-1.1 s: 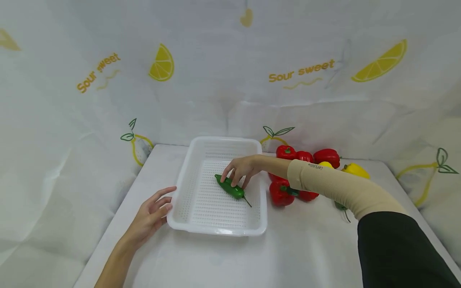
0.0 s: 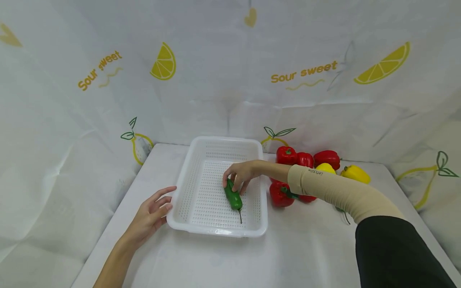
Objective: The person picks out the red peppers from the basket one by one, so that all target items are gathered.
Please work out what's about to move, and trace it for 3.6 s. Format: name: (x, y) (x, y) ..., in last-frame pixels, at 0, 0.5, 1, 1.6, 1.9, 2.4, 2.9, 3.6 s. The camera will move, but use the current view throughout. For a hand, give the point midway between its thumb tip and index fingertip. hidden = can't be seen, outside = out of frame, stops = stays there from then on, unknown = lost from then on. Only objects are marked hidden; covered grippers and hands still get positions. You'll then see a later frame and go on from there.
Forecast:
green chili pepper: (233, 196) (230, 195) (235, 181) (257, 164) (273, 159) (303, 155) (342, 165) (370, 197)
right hand: (234, 191) (233, 190) (240, 174) (263, 158) (281, 151) (313, 147) (353, 159) (377, 189)

